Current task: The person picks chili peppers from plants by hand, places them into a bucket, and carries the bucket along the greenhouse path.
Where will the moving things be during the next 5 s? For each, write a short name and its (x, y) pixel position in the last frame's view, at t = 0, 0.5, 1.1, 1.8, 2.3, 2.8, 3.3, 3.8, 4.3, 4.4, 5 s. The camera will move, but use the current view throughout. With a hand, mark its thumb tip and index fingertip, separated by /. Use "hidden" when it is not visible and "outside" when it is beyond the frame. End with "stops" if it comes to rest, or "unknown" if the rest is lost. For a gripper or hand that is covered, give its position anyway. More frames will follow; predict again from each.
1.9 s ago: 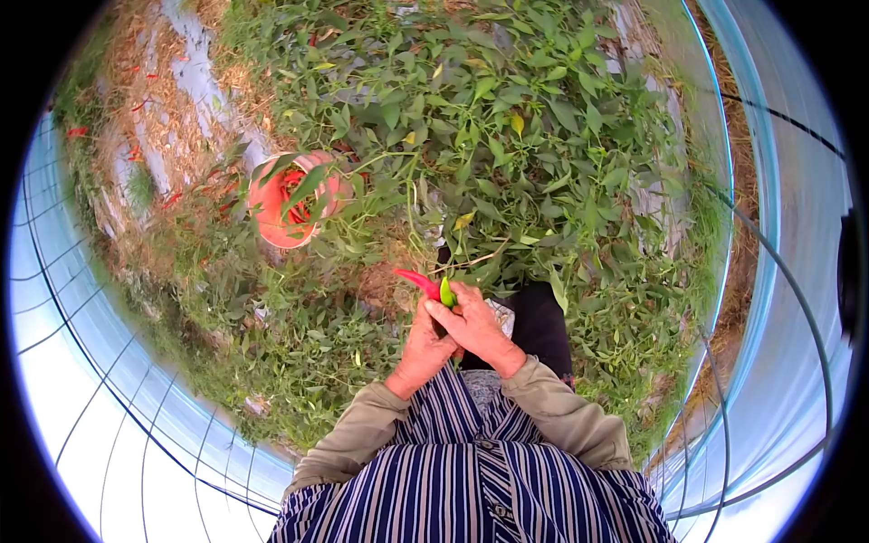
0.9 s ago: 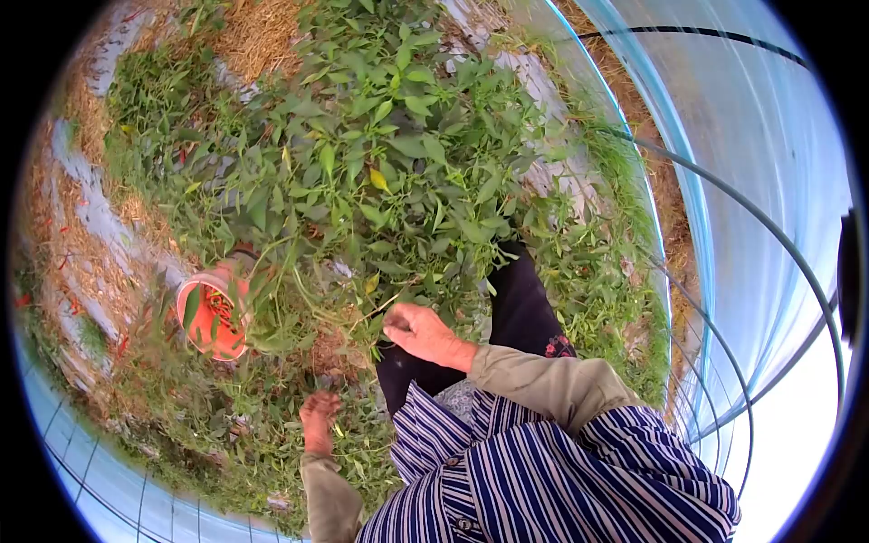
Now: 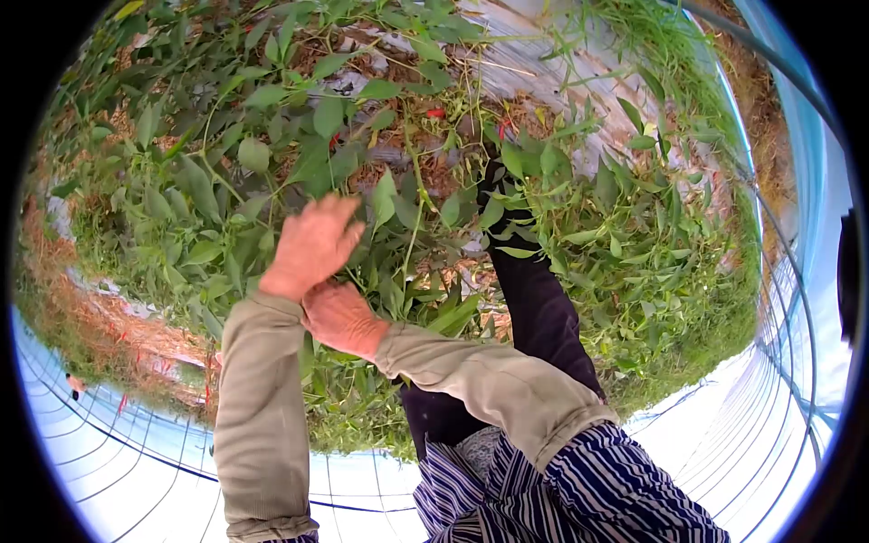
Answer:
bunch of long red and green chilies: hidden (335, 133) hidden hidden hidden (486, 98) (460, 129) hidden hidden hidden (522, 161)
left hand: (352, 227)/(347, 205) (297, 297)/(306, 268) (318, 301)/(331, 267) (283, 291)/(270, 263) (287, 297)/(276, 269) (290, 306)/(275, 284) (282, 318)/(285, 295) (307, 311)/(301, 289) (298, 312)/(286, 302) (295, 316)/(278, 305) (336, 289)/(317, 255)
right hand: (311, 310)/(318, 287) (433, 203)/(433, 202) (335, 151)/(333, 148) (326, 160)/(324, 147) (375, 185)/(372, 171) (460, 65)/(464, 67) (429, 117)/(427, 112) (443, 145)/(443, 137) (496, 144)/(505, 145) (501, 145)/(508, 146) (502, 174)/(501, 177)

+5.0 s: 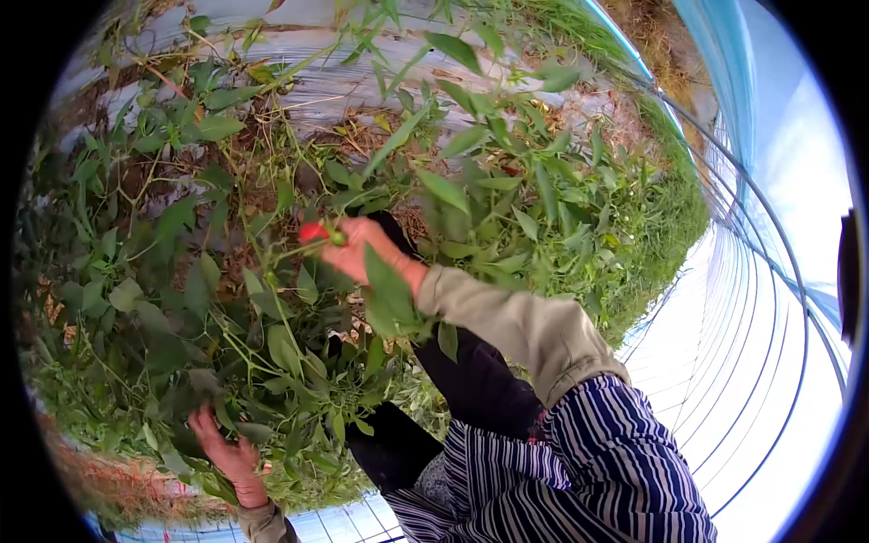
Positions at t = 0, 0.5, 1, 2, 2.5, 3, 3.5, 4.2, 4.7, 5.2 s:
bunch of long red and green chilies: (320, 233) (179, 426) (270, 456) (222, 495) outside outside (126, 437) (209, 381) (239, 346) (182, 387)
left hand: (234, 422)/(204, 400) (215, 456)/(230, 391) (248, 464)/(237, 421) (184, 487)/(191, 476) outside outside/(193, 541) (111, 455)/(119, 411) (175, 338)/(204, 339) (209, 304)/(237, 298) (141, 334)/(165, 324)
right hand: (320, 245)/(325, 243) (231, 439)/(228, 413) (295, 464)/(286, 433) (201, 503)/(204, 484) outside outside (127, 433)/(123, 400) (36, 257)/(43, 243) (144, 137)/(145, 129) (98, 153)/(107, 152)

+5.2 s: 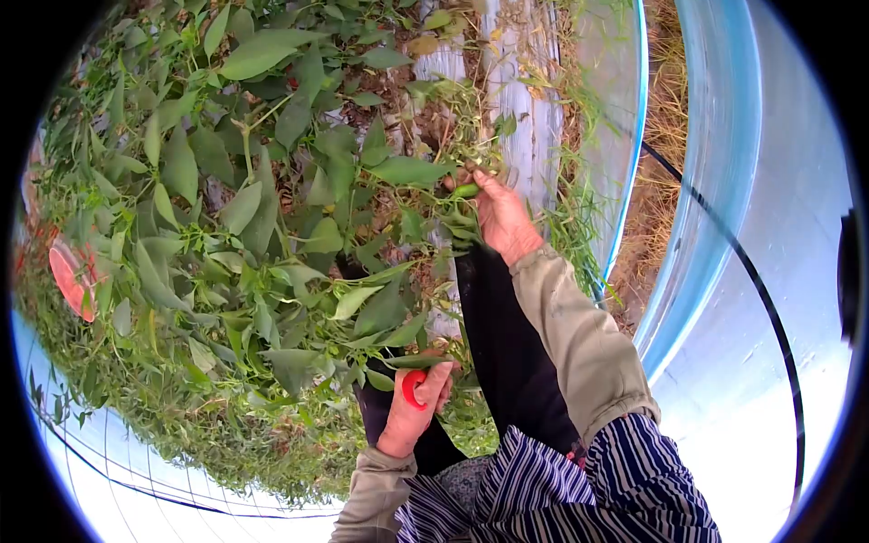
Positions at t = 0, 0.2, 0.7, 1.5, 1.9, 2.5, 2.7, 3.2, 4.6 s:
bunch of long red and green chilies: (414, 388) (416, 393) (345, 253) (153, 417) (366, 267) (229, 205) (235, 210) (244, 209) (231, 53)
bunch of chilies with leaves: (466, 190) (462, 201) (415, 273) (530, 162) (539, 152) (318, 75) hidden hidden (497, 23)
left hand: (445, 360)/(455, 370) (453, 362)/(459, 364) (367, 246)/(365, 233) (158, 404)/(146, 396) (338, 255)/(343, 190) (215, 199)/(216, 158) (226, 200)/(218, 169) (232, 198)/(231, 160) (237, 4)/(256, 14)
right hand: (477, 171)/(467, 165) (475, 186)/(457, 184) (388, 265)/(391, 260) (518, 170)/(511, 160) (518, 150)/(515, 148) (300, 82)/(294, 82) (271, 98)/(283, 95) (302, 97)/(311, 95) (468, 28)/(462, 12)

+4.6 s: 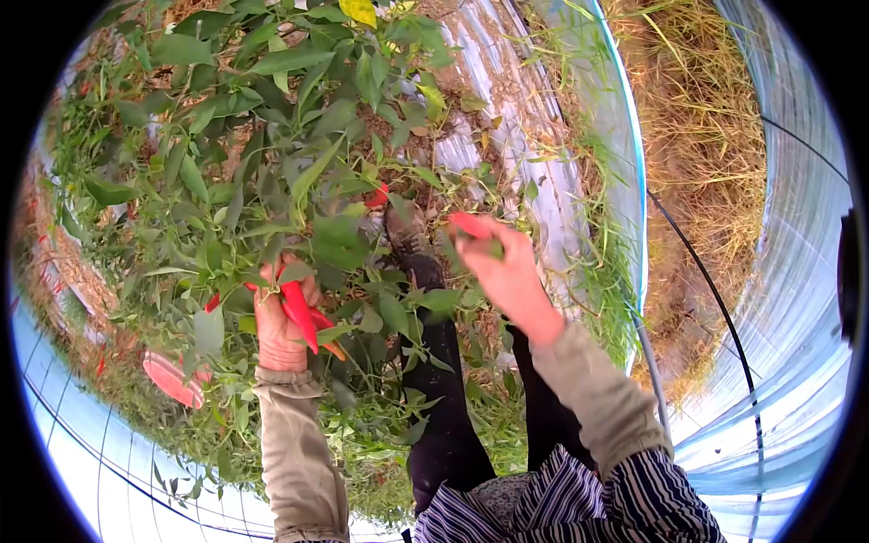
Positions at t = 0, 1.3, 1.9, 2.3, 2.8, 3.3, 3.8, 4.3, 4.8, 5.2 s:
bunch of long red and green chilies: (295, 307) (354, 435) (252, 535) (217, 532) (56, 417) hidden hidden hidden (92, 415) (101, 418)
bunch of chilies with leaves: (477, 231) (419, 287) (208, 468) (169, 472) hidden hidden hidden hidden (80, 388) (92, 404)
left hand: (271, 261)/(290, 260) (355, 398)/(360, 401) (234, 518)/(239, 513) (193, 508)/(184, 491) unknown
right hand: (454, 252)/(446, 228) (408, 310)/(420, 290) (218, 484)/(225, 479) (169, 488)/(180, 465) unknown

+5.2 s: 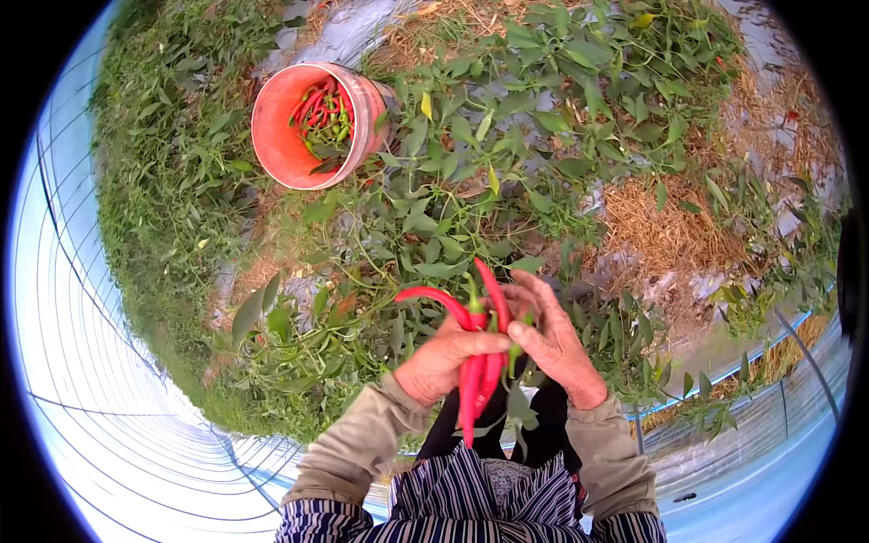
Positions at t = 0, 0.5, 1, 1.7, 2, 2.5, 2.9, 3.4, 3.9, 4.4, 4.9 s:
bunch of long red and green chilies: (471, 342) (277, 146) hidden hidden hidden hidden hidden hidden hidden hidden hidden
bunch of chilies with leaves: (502, 326) (290, 145) hidden hidden hidden hidden hidden hidden hidden hidden hidden
leafy sprig with small orange chili: hidden hidden hidden hidden (602, 228) (604, 252) (605, 277) (640, 288) (625, 367) (620, 301) hidden
green chili with leaf: hidden hidden hidden hidden hidden hidden (544, 78) (620, 185) (605, 377) (561, 304) (312, 115)
left hand: (504, 339)/(509, 300) (255, 144)/(265, 153) (459, 295)/(456, 296) (527, 243)/(526, 236) (559, 118)/(558, 116) (545, 84)/(538, 80) (553, 74)/(549, 80) (640, 166)/(633, 167) (613, 379)/(610, 378) (582, 331)/(567, 291) (336, 144)/(336, 137)
right hand: (515, 325)/(518, 277) (571, 303)/(566, 300) (602, 201)/(604, 198) (599, 204)/(604, 201) (600, 213)/(597, 222) (599, 263)/(601, 270) (599, 287)/(600, 292) (639, 294)/(631, 295) (613, 400)/(607, 397) (619, 314)/(606, 317) (520, 232)/(510, 230)

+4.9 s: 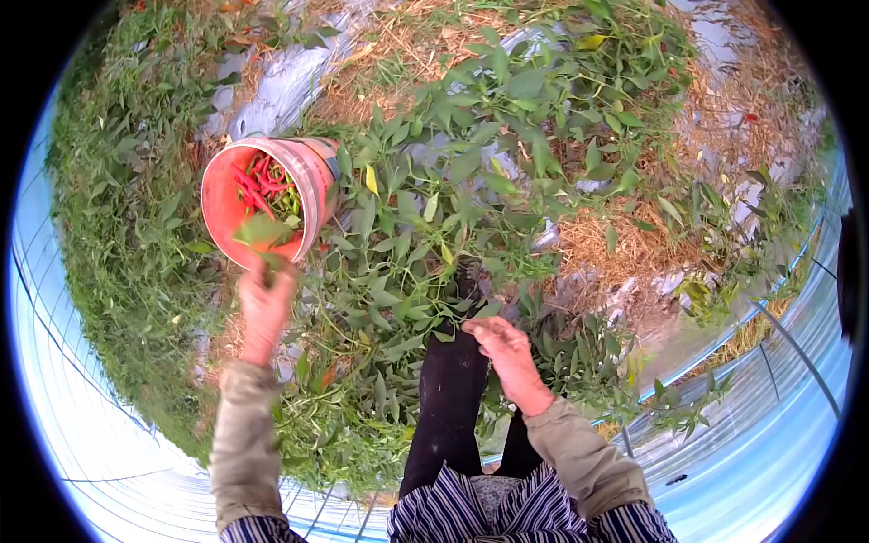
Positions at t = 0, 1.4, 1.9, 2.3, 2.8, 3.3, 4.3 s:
pink plastic bucket: (267, 200) (272, 215) (303, 334) (436, 395) (750, 191) hidden hidden
left hand: (295, 269)/(293, 258) (266, 269)/(280, 268) (287, 415)/(303, 419) (429, 527)/(435, 517) (803, 417)/(779, 382) unknown
right hand: (480, 329)/(471, 325) (635, 451)/(631, 449) (595, 505)/(590, 503) (661, 453)/(656, 449) (780, 398)/(775, 396) (838, 312)/(834, 313) unknown

